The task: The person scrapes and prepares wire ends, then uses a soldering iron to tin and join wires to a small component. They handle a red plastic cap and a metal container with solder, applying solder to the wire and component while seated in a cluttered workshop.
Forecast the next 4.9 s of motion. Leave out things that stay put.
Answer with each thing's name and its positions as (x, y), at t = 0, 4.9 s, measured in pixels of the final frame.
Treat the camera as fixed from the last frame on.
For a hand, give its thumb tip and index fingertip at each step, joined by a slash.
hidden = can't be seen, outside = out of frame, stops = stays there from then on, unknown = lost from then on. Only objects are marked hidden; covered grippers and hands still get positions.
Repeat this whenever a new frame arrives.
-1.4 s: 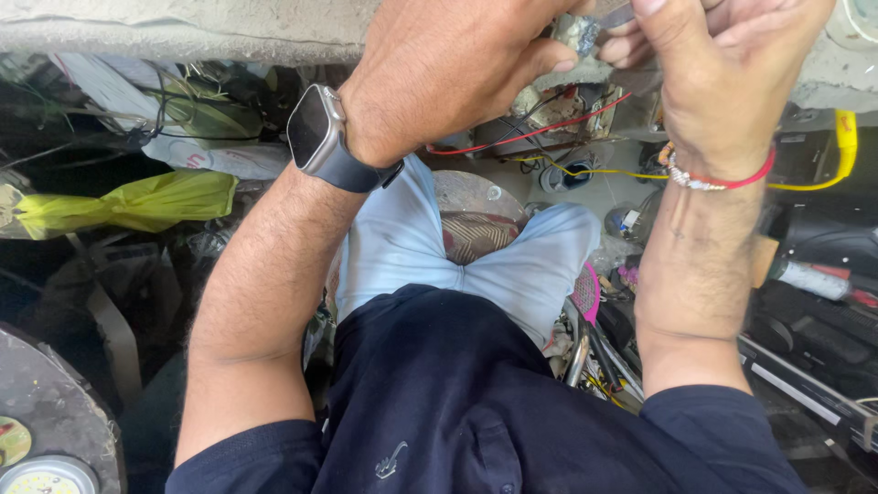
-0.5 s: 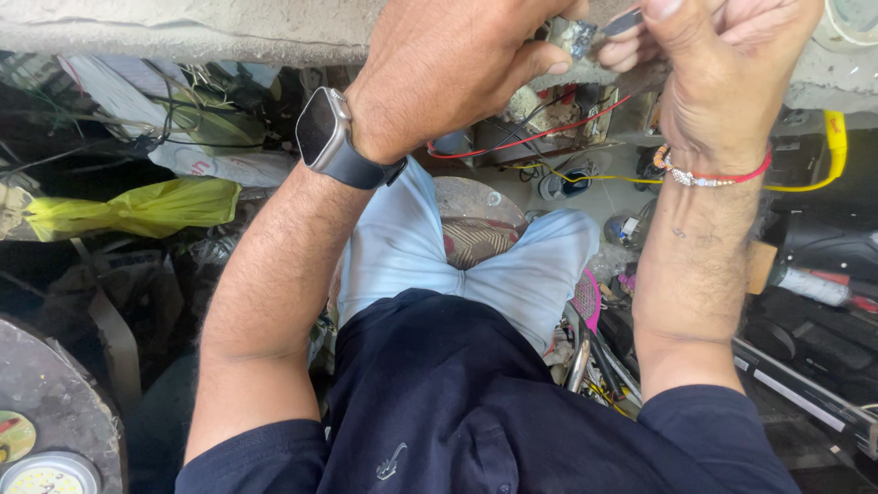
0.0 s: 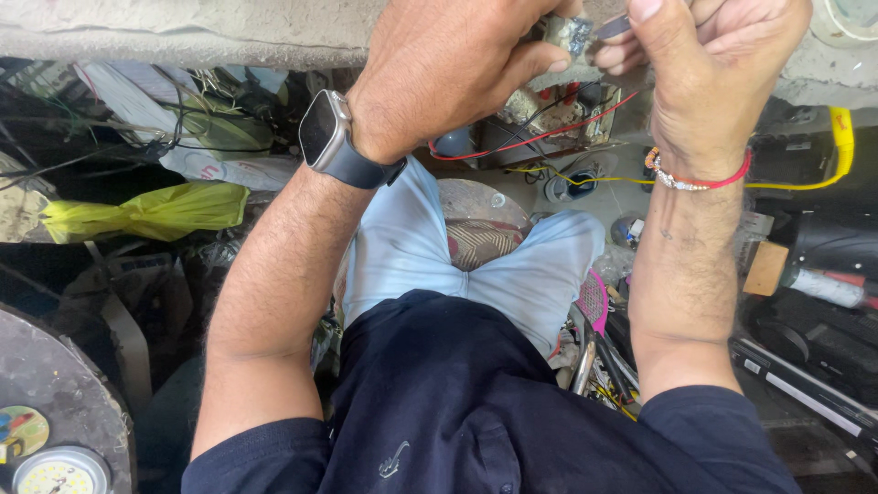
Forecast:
red-handled knife: (616, 26) (728, 66)
left hand: (554, 65)/(561, 5) (553, 52)/(524, 10)
right hand: (651, 3)/(640, 18) (647, 33)/(683, 40)

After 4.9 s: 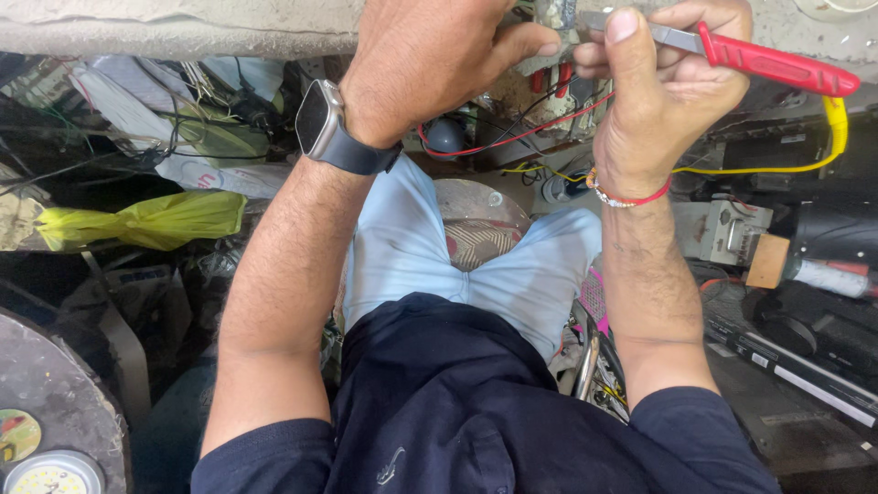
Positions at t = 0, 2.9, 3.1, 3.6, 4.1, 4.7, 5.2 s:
red-handled knife: (713, 48) (599, 25) (670, 5) (696, 12) (729, 19) (674, 105) (718, 22)
small metallic component: (557, 14) (564, 27) stops
left hand: (543, 40)/(514, 0) (534, 37)/(545, 7) (533, 43)/(541, 12) (533, 42)/(550, 14) (529, 39)/(545, 11) (529, 41)/(530, 21) (528, 38)/(551, 7)
right hand: (633, 18)/(669, 25) (628, 16)/(633, 9) (624, 11)/outside (626, 20)/(628, 18) (640, 19)/(635, 25) (603, 56)/(652, 56) (622, 22)/(653, 22)

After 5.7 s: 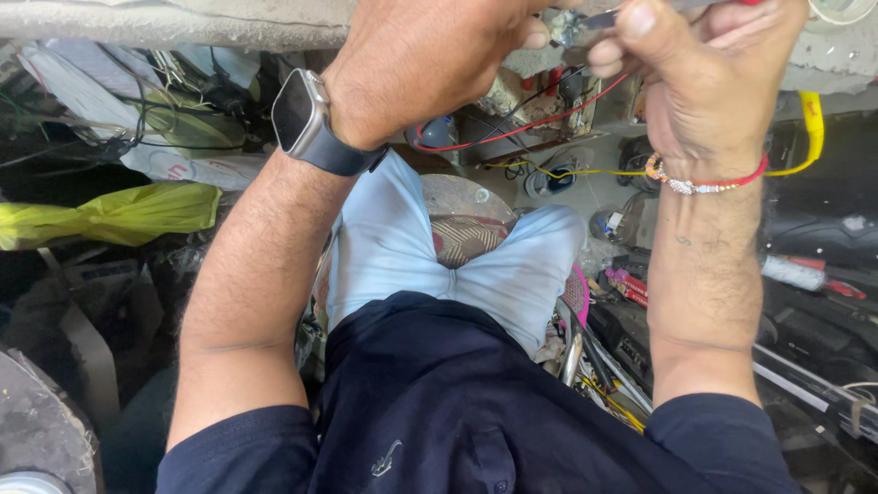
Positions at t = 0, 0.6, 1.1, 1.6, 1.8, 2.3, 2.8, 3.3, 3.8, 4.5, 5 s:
red-handled knife: (700, 3) hidden hidden (651, 120) (629, 120) (575, 123) (576, 129) (616, 106) (591, 129) (598, 112) (595, 112)
small metallic component: (564, 26) (572, 23) (572, 15) (571, 12) (575, 9) (576, 5) (569, 8) (576, 9) (582, 3) outside outside
left hand: (532, 35)/outside (532, 27)/(529, 6) (537, 26)/(526, 2) (541, 38)/outside (542, 46)/outside (547, 44)/(549, 8) (547, 42)/outside (550, 37)/(540, 0) (559, 37)/outside (561, 33)/outside (561, 31)/outside

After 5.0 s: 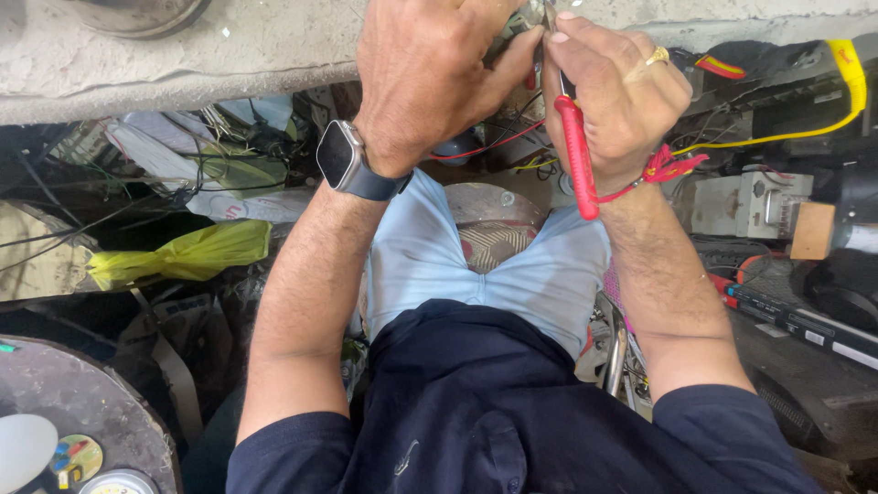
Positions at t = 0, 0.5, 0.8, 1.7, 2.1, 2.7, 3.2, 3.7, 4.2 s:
red-handled knife: (569, 111) (678, 54) outside outside (681, 55) (628, 87) (622, 95) (634, 92) (654, 72)
left hand: (526, 42)/outside (514, 42)/outside (510, 43)/(511, 10) (513, 38)/(490, 30) (518, 38)/(499, 27) (513, 41)/(497, 25) (527, 47)/(521, 2) (520, 42)/(514, 12) (536, 52)/(511, 23)
right hand: (560, 41)/(562, 43) (596, 24)/(618, 10) (611, 8)/outside (605, 16)/outside (599, 21)/(627, 17) (593, 43)/(589, 41) (581, 23)/(602, 27) (591, 45)/(599, 44) (593, 50)/(607, 43)

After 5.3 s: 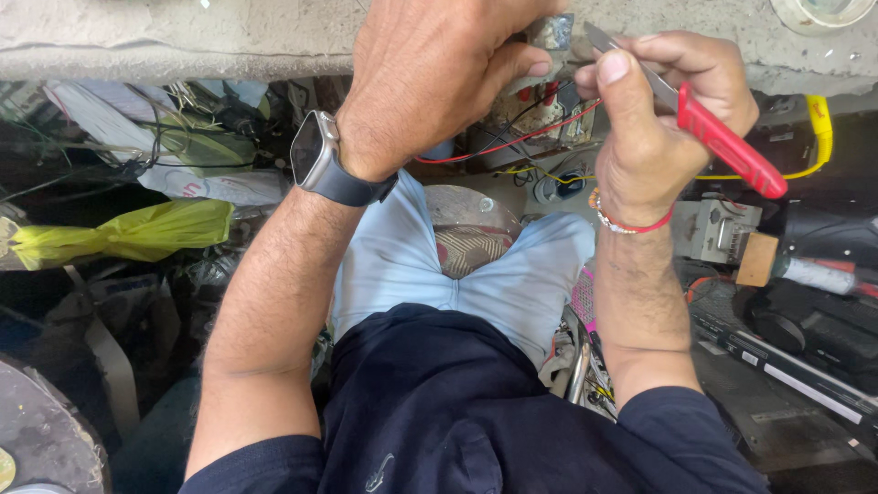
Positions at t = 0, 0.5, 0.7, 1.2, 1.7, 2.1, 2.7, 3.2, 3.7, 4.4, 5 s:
red-handled knife: (687, 110) (654, 121) (642, 124) (668, 109) (690, 97) (683, 103) (658, 119) (651, 121) (645, 152) (685, 143) (613, 162)
small metallic component: (551, 32) (552, 33) (556, 33) (552, 41) (557, 51) (558, 57) (552, 57) (555, 58) (551, 52) stops
left hand: (537, 72)/(556, 5) (535, 70)/(548, 9) (539, 70)/(550, 7) (543, 79)/(547, 17) (544, 80)/(546, 33) (529, 67)/(540, 40) (524, 72)/(535, 44) (532, 80)/(551, 42) (527, 82)/(547, 31) (525, 81)/(536, 33) (523, 74)/(540, 26)
right hand: (621, 58)/(658, 50) (601, 61)/(624, 60) (599, 57)/(621, 58) (607, 58)/(631, 53) (623, 61)/(646, 56) (616, 66)/(638, 61) (610, 73)/(618, 72) (606, 89)/(615, 79) (591, 98)/(609, 85) (633, 74)/(651, 66) (562, 105)/(586, 99)

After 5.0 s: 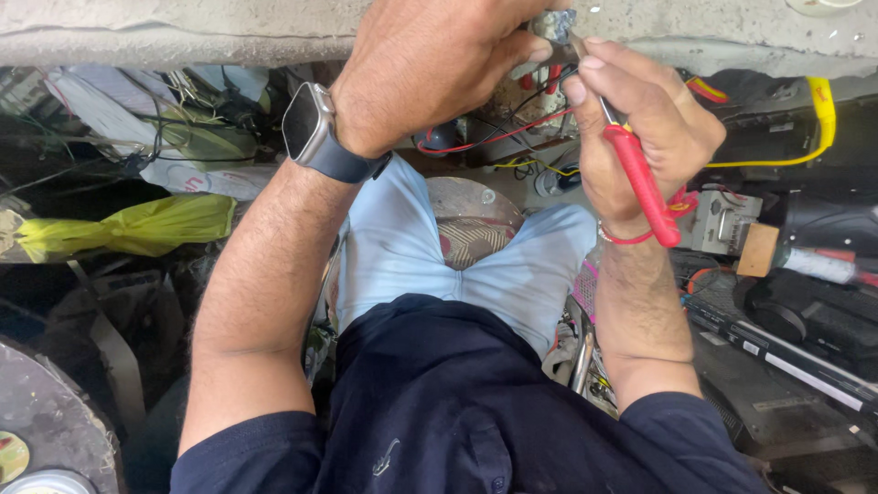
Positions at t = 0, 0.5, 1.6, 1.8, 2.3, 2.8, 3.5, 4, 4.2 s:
red-handled knife: (620, 137) (642, 97) (589, 137) (582, 121) (661, 113) (647, 110) (604, 129) (582, 134) (572, 135)
right hand: (569, 81)/(593, 73) (591, 76)/(602, 62) (556, 68)/(571, 61) (569, 62)/(583, 51) (595, 61)/(625, 55) (585, 63)/(601, 64) (581, 59)/(581, 72) (562, 58)/(571, 67) (556, 60)/(564, 69)

